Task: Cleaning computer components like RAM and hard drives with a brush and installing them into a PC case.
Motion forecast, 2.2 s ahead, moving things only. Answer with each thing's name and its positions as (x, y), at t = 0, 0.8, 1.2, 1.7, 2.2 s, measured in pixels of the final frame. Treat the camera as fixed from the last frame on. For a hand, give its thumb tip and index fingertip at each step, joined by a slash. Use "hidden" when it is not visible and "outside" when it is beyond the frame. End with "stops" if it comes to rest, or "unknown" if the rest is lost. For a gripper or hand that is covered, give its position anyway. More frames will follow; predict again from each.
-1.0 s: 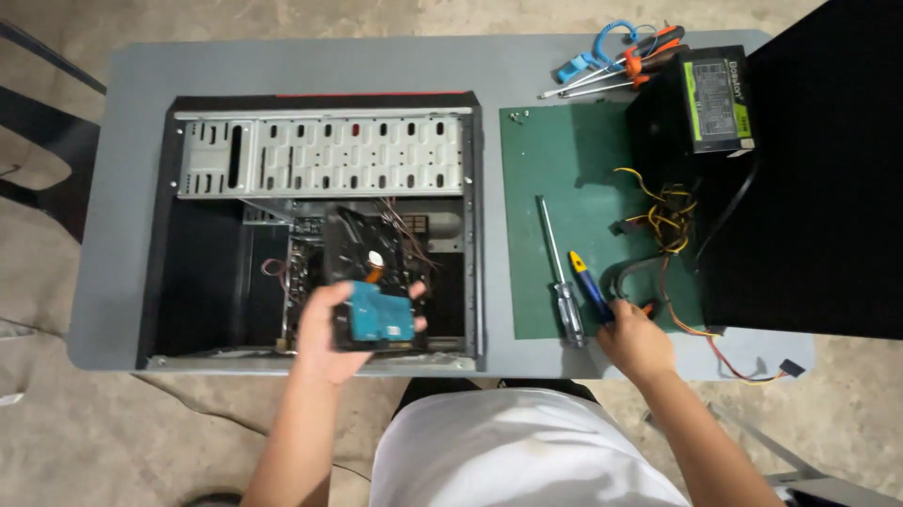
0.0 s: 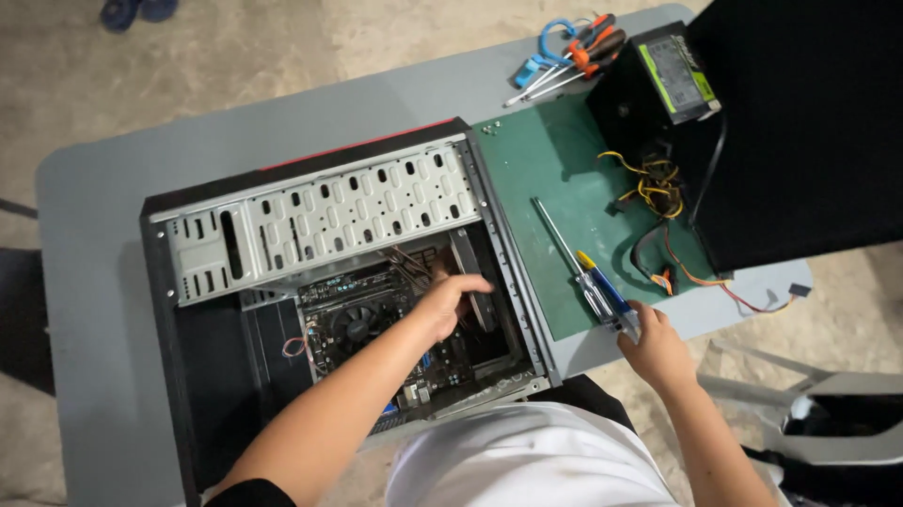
left hand: (479, 293)/(451, 265) (480, 256)/(450, 244) (485, 251)/(443, 235) (489, 259)/(450, 254) (483, 268)/(436, 252)

